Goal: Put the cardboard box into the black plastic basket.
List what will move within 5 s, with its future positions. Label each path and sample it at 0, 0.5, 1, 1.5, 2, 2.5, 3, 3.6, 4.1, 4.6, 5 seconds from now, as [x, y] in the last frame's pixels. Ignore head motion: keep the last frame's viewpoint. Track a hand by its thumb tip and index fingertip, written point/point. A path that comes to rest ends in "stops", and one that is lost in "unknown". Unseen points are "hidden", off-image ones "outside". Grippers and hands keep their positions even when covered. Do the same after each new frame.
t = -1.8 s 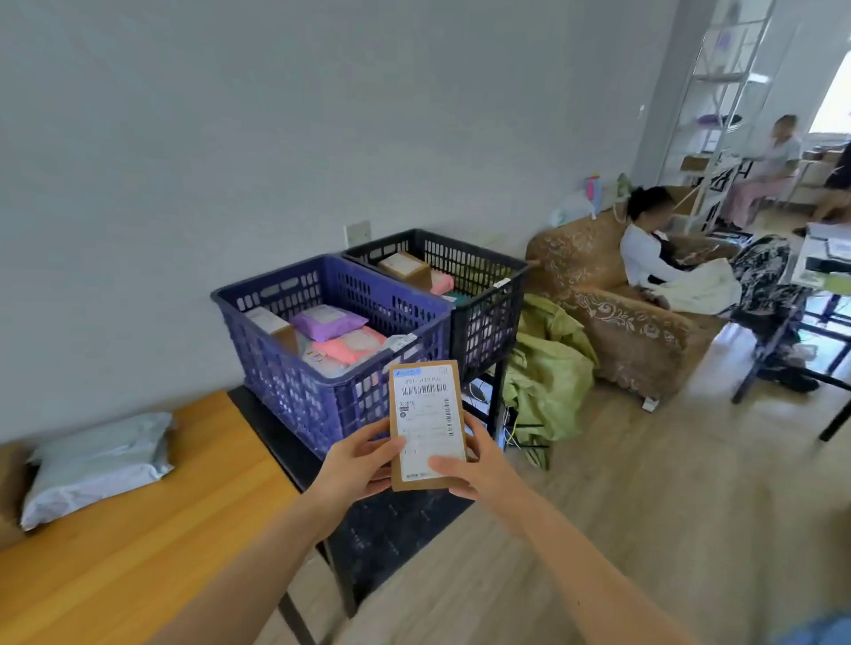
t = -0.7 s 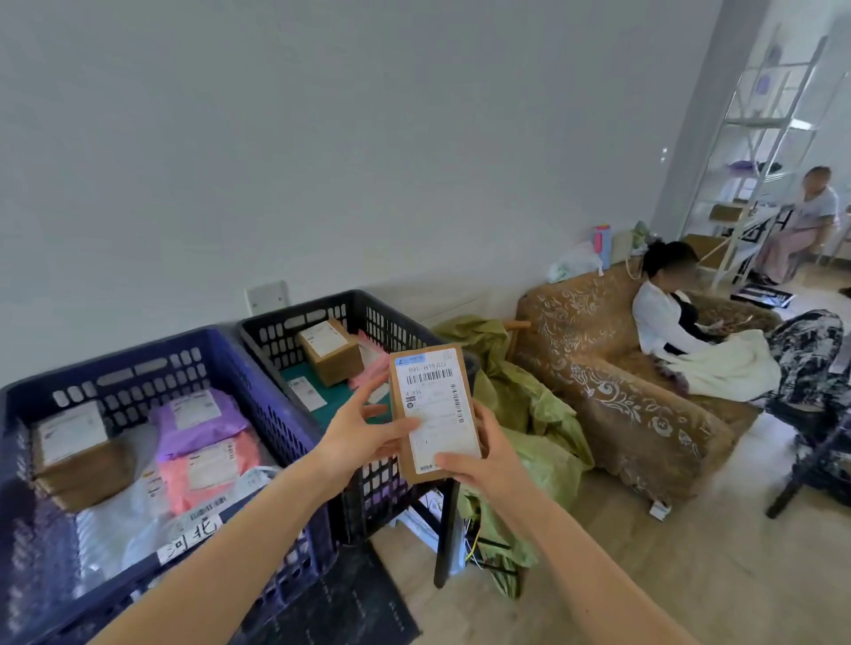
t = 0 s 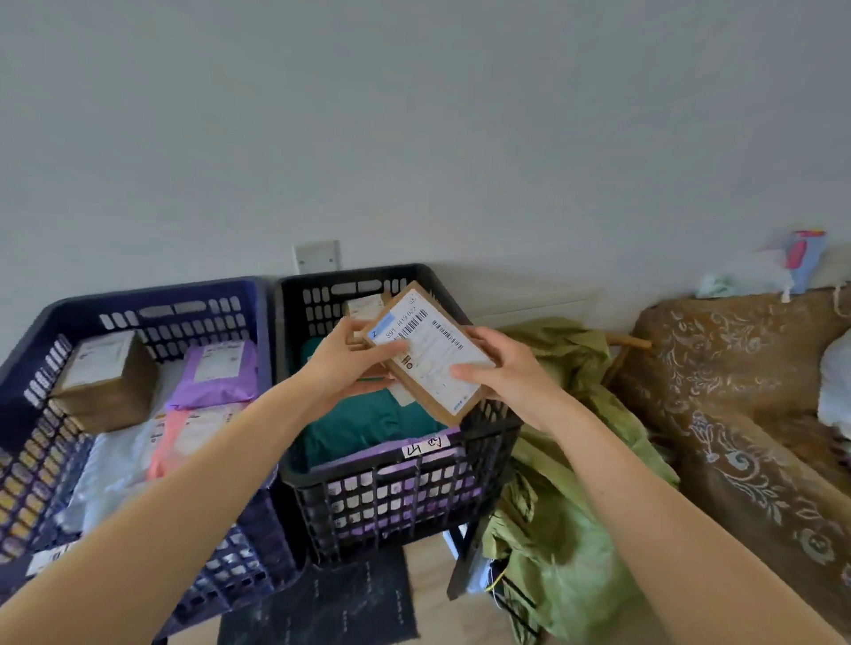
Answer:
cardboard box with white label: [428, 352] [432, 383] [444, 402] [417, 408] [443, 427] [446, 441] stops
cardboard box with white label: [367, 310] [367, 310] [367, 310] [367, 310] [367, 310] [367, 310] [367, 310] [371, 323] [374, 317] [403, 345] [426, 368]
left hand: [404, 345]/[382, 333] [403, 380]/[380, 382] [417, 395]/[403, 396] [396, 409]/[383, 380] [405, 447]/[404, 429] [413, 453]/[409, 440] [393, 377]/[388, 370] [357, 331]/[349, 338] [363, 328]/[351, 326] [390, 360]/[372, 333] [411, 394]/[395, 361]
right hand: [448, 372]/[453, 331] [437, 391]/[421, 370] [435, 416]/[432, 399] [417, 418]/[414, 392] [451, 442]/[427, 421] [457, 448]/[433, 430] [411, 373]/[417, 377] [390, 324]/[399, 322] [391, 326]/[397, 303] [414, 362]/[415, 329] [433, 394]/[448, 359]

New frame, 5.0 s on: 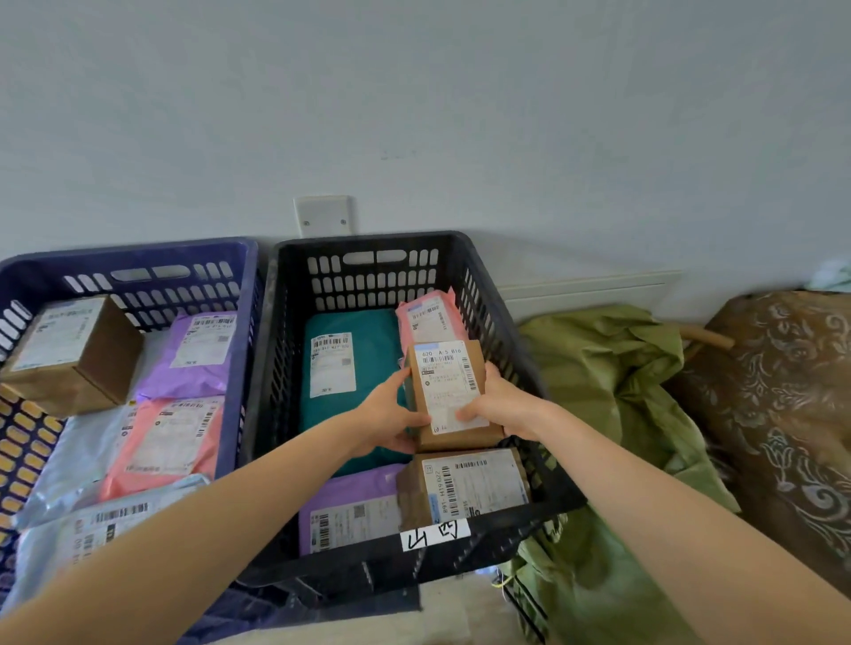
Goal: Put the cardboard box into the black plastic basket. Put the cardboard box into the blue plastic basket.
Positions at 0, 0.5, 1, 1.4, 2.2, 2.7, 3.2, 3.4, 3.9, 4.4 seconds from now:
left hand: [429, 422]/[413, 368] [434, 440]/[420, 378] [431, 468]/[435, 408] [429, 469]/[436, 412] [117, 431]/[106, 381] outside outside outside outside outside
right hand: [457, 421]/[482, 369] [457, 439]/[484, 372] [475, 481]/[461, 394] [474, 472]/[458, 393] [201, 427]/[203, 372] outside outside outside outside outside

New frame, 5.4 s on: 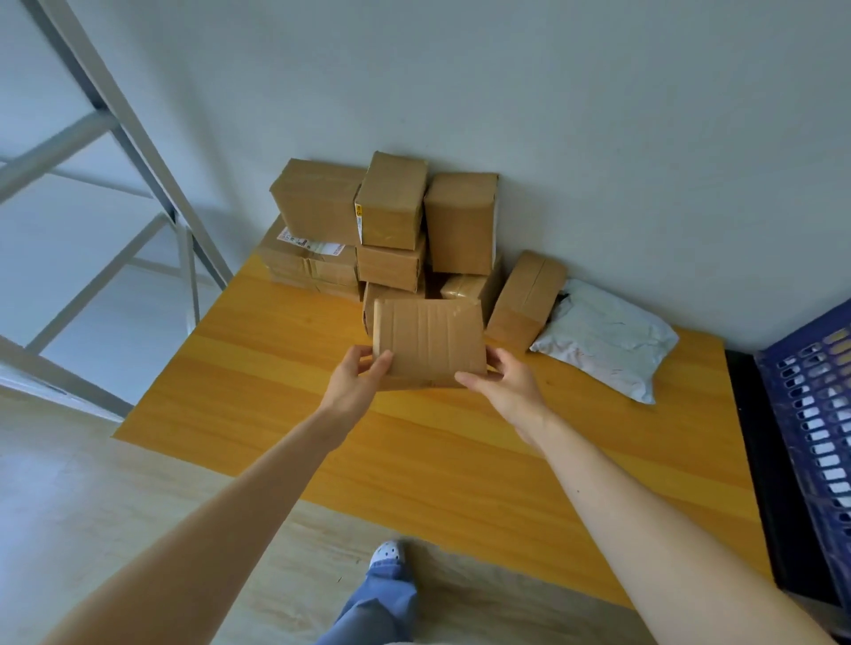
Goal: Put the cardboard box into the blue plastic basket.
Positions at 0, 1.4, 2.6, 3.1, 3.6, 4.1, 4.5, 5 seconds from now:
taped cardboard box with red-logo label: [428, 343] [505, 400] [524, 360] [508, 360] [484, 403] [601, 495] outside outside
left hand: [386, 348]/[379, 347] [453, 429]/[425, 397] [464, 430]/[435, 373] [448, 404]/[426, 372] [414, 405]/[419, 377] [540, 476]/[571, 448] outside outside
right hand: [454, 372]/[473, 345] [559, 390]/[581, 362] [527, 391]/[607, 349] [502, 426]/[552, 354] [500, 480]/[559, 401] [619, 593]/[707, 526] outside outside

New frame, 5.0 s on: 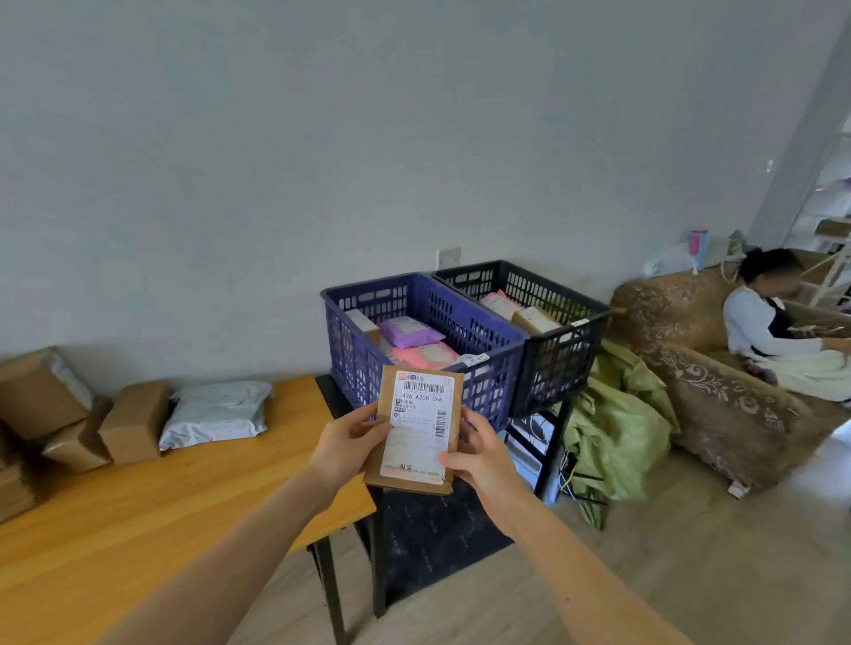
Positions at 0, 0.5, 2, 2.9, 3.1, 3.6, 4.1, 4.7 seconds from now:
taped cardboard box with red-logo label: [415, 430] [484, 367] [407, 338] [392, 346] stops
left hand: [387, 419]/[389, 398] [454, 358]/[451, 344] [388, 341]/[393, 345] [394, 360]/[389, 356] [385, 362]/[386, 357] [385, 363]/[383, 359] [383, 366]/[382, 357] [389, 337]/[383, 320]
right hand: [439, 461]/[447, 413] [504, 390]/[503, 351] [418, 340]/[410, 330] [402, 348]/[393, 336] [401, 350]/[391, 336] [413, 371]/[385, 347] [405, 364]/[389, 343] [395, 329]/[384, 322]

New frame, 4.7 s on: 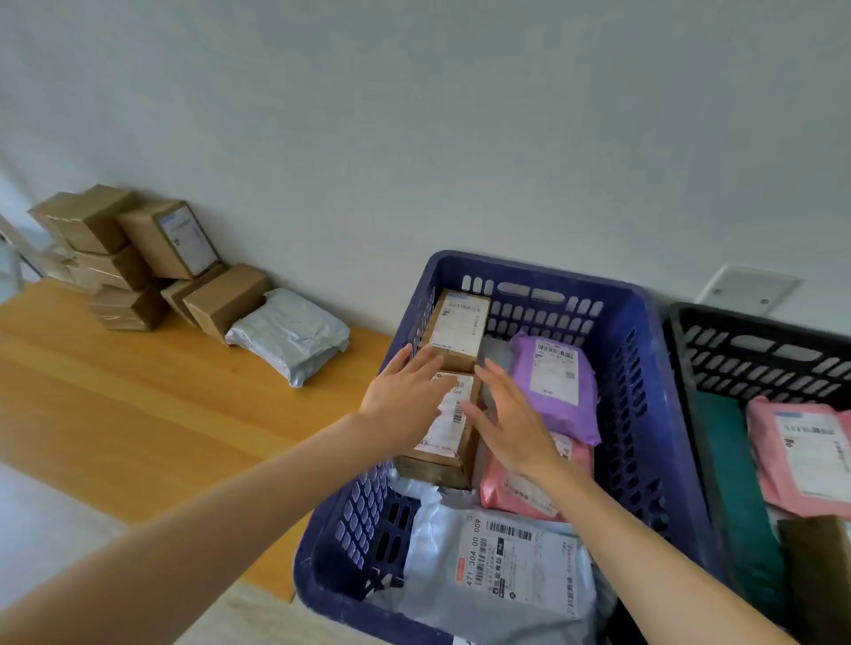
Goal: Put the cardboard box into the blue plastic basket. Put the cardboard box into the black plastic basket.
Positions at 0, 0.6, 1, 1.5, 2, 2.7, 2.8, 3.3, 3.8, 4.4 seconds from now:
tall cardboard box with blue-logo label: [169, 239] [169, 239] [169, 239] [169, 239] [169, 239] [166, 235] [166, 234] [166, 231] [77, 215] outside
left hand: [440, 403]/[459, 363] [205, 304]/[211, 257] [39, 286]/[52, 244] [66, 272]/[73, 236] [156, 263]/[138, 248] [189, 258]/[141, 250] [187, 257]/[143, 248] [172, 259]/[154, 228] [61, 230]/[75, 215] outside
right hand: [457, 397]/[473, 361] [296, 310]/[303, 280] [170, 286]/[183, 258] [160, 277]/[167, 254] [201, 256]/[208, 241] [202, 265]/[209, 240] [195, 267]/[205, 240] [168, 264]/[190, 239] [82, 242]/[126, 217] outside

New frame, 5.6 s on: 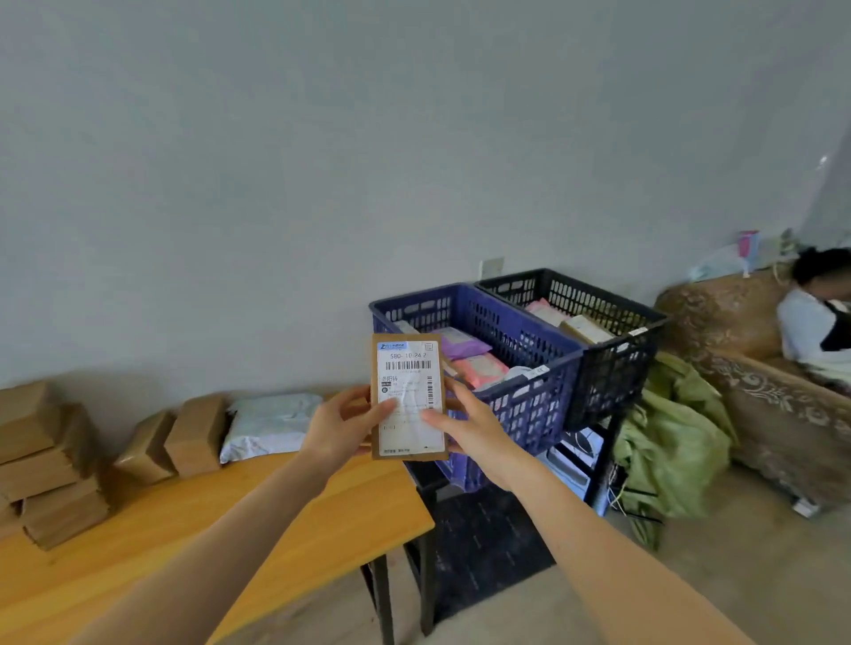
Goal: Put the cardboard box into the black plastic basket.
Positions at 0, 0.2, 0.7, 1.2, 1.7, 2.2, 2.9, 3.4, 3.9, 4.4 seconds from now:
tall cardboard box with blue-logo label: [408, 396] [493, 410] [620, 416] [654, 335] [646, 284] [619, 296] [586, 328] [588, 349] [582, 340] [575, 320]
left hand: [391, 398]/[377, 386] [475, 410]/[456, 399] [599, 416]/[574, 402] [637, 338]/[611, 330] [635, 290]/[611, 271] [616, 300]/[587, 277] [586, 328]/[557, 312] [582, 345]/[559, 346] [567, 330]/[553, 336] [563, 311]/[549, 319]
right hand: [421, 410]/[429, 376] [499, 423]/[506, 390] [622, 427]/[624, 403] [660, 340]/[656, 327] [651, 291]/[654, 271] [624, 301]/[616, 279] [588, 330]/[567, 313] [584, 343]/[573, 339] [580, 335]/[575, 332] [579, 324]/[558, 312]

